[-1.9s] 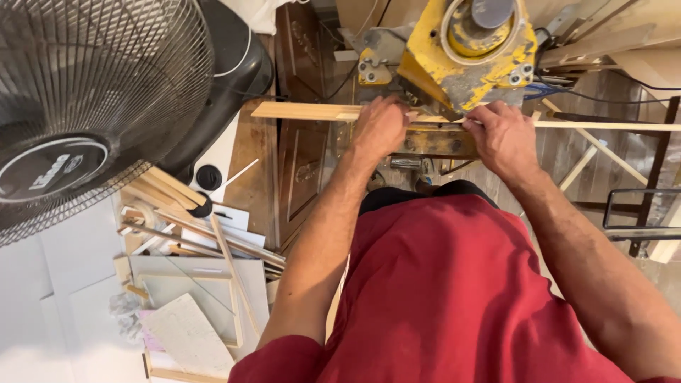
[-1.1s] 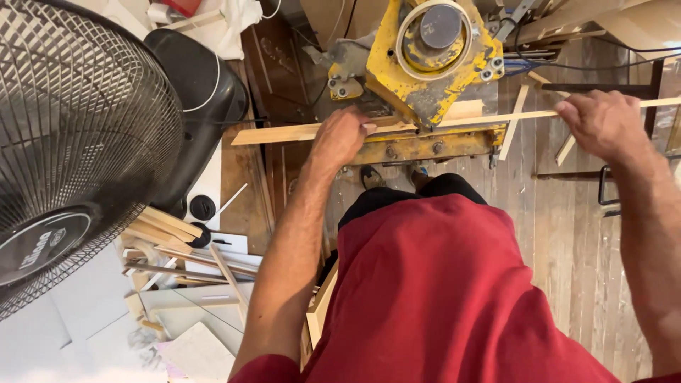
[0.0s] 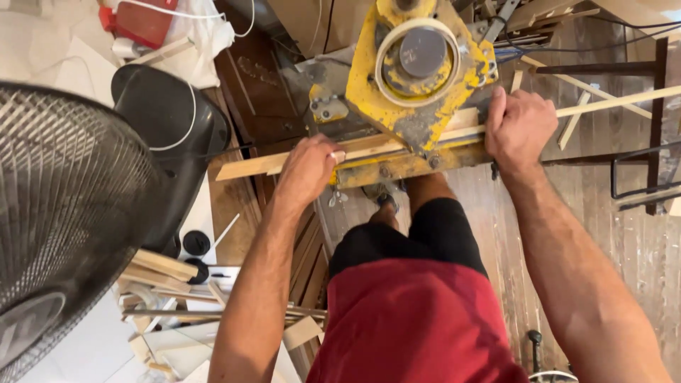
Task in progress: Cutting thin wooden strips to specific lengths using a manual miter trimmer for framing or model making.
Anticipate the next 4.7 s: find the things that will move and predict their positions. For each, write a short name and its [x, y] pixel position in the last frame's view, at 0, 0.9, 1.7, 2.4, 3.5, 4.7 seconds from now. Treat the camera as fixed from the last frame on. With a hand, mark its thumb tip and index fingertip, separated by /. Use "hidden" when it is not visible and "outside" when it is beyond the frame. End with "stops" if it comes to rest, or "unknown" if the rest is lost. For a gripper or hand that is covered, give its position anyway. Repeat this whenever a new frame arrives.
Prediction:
long thin wooden strip: [511, 122] [482, 125] [477, 124] [476, 127] [481, 128] [500, 125]

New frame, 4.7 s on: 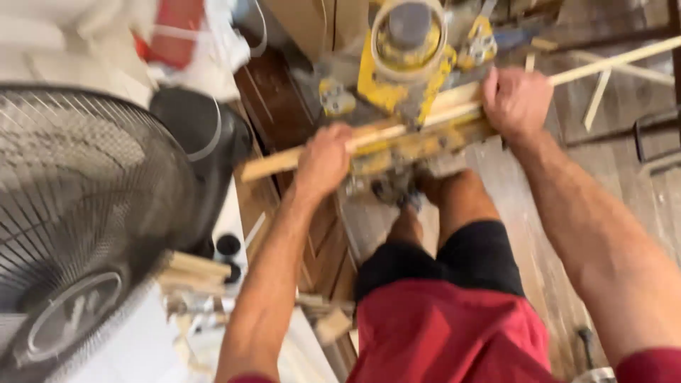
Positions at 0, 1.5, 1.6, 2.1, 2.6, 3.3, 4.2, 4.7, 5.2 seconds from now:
long thin wooden strip: [505, 94] [576, 77] [575, 78] [578, 79] [555, 82] stops
pair of short wooden strips: [351, 141] [341, 178] [346, 179] [353, 171] [328, 141] [315, 145] [310, 147] [282, 138] [333, 178]
left hand: [346, 154]/[353, 141] [328, 203]/[337, 180] [328, 206]/[339, 181] [331, 205]/[339, 184] [310, 156]/[318, 136] [326, 148]/[326, 149] [278, 168]/[279, 149] [238, 143]/[231, 134] [291, 156]/[276, 142]
right hand: [490, 72]/[498, 96] [514, 67]/[536, 94] [513, 67]/[535, 93] [513, 69]/[536, 94] [545, 97]/[540, 126] [348, 162]/[336, 142] [345, 147]/[354, 145] [322, 141]/[315, 130] [358, 185]/[357, 174]

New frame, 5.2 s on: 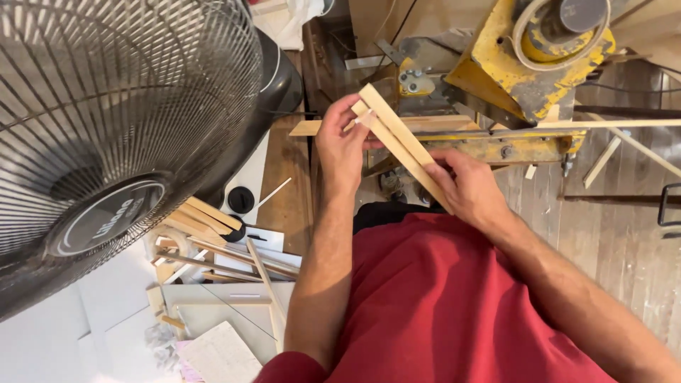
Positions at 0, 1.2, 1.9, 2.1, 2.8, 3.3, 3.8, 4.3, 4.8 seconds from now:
pair of short wooden strips: [404, 149] [413, 169] [404, 161] [404, 161] [407, 160] [415, 176] [415, 137] [398, 106] [392, 108]
left hand: [371, 114]/[358, 95] [383, 133]/[373, 116] [369, 137]/[360, 121] [368, 136]/[360, 121] [365, 143]/[357, 128] [387, 157]/[389, 136] [368, 149]/[369, 149] [381, 112]/[376, 106] [375, 115]/[374, 109]
right hand: [427, 163]/[426, 152] [434, 186]/[429, 167] [424, 203]/[424, 162] [424, 202]/[425, 161] [433, 194]/[433, 163] [449, 188]/[438, 165] [416, 133]/[412, 121] [396, 133]/[418, 88] [411, 112]/[414, 111]

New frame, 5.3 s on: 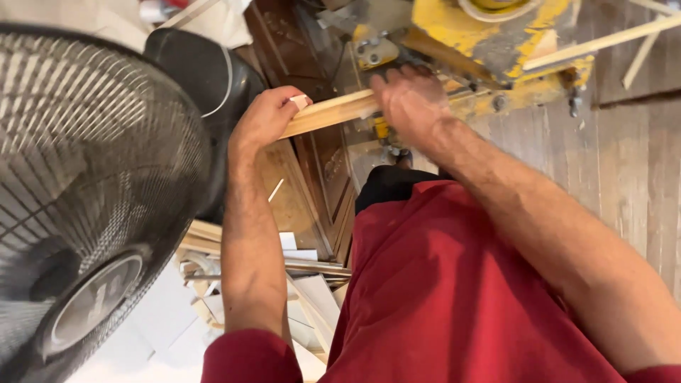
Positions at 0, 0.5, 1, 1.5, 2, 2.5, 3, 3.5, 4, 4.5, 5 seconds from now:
pair of short wooden strips: [340, 102] [348, 102] [356, 97] [356, 95] [361, 97] [359, 99] [360, 96] [360, 96] [361, 94] [359, 96] [371, 90]
left hand: [299, 102]/[309, 106] [290, 121]/[301, 109] [292, 116]/[302, 103] [297, 116]/[307, 103] [309, 123]/[309, 100] [307, 124]/[310, 103] [306, 122]/[310, 108] [309, 116]/[313, 105] [304, 116]/[314, 101] [347, 104]/[350, 90] [363, 102]/[360, 93]
right hand: [403, 109]/[387, 92] [391, 101]/[392, 92] [370, 96]/[377, 97] [371, 96]/[377, 95] [372, 95]/[379, 98] [374, 97]/[378, 99] [372, 97]/[376, 98] [371, 96]/[377, 96] [377, 93]/[376, 93] [376, 96]/[379, 93] [376, 90]/[376, 91]

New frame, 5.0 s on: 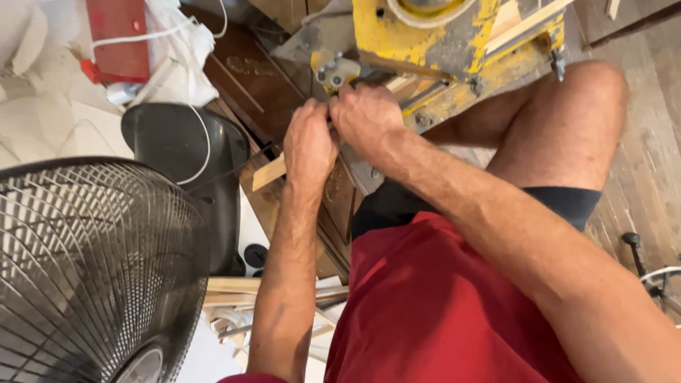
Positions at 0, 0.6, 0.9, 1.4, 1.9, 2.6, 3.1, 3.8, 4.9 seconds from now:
left hand: [336, 129]/[330, 122] [334, 123]/[331, 122] [326, 135]/[326, 125] [290, 158]/[289, 143] [290, 161]/[289, 145] [290, 158]/[289, 144] stops
right hand: [345, 114]/[345, 113] [345, 111]/[346, 119] [345, 112]/[348, 120] [349, 112]/[350, 116] [351, 114]/[352, 117] [353, 113]/[353, 118] [353, 111]/[353, 116] [350, 111]/[351, 112] [364, 116]/[360, 118]

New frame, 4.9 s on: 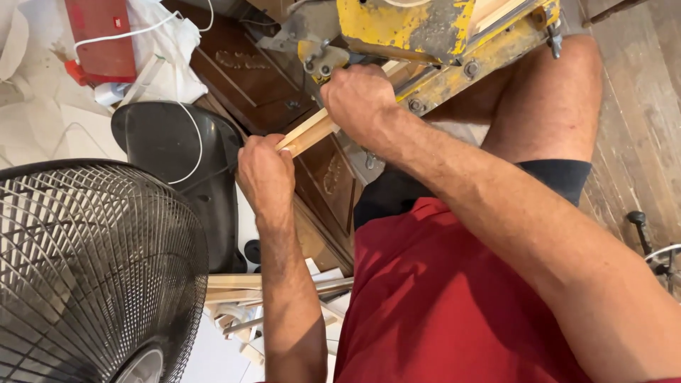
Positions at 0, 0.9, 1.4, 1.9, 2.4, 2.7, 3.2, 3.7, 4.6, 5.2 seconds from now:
left hand: [282, 152]/[282, 135] [276, 141]/[291, 133] [275, 142]/[290, 134] [278, 142]/[291, 135] [277, 143]/[290, 136] [277, 142]/[290, 135] [278, 142]/[292, 134] [280, 139]/[291, 134] [273, 140]/[295, 130] [285, 136]/[298, 126]
right hand: [354, 107]/[350, 109] [349, 101]/[345, 108] [349, 100]/[347, 108] [347, 100]/[349, 112] [351, 103]/[353, 113] [355, 105]/[354, 112] [357, 106]/[347, 103] [353, 100]/[356, 112] [349, 100]/[347, 105] [339, 100]/[345, 106]

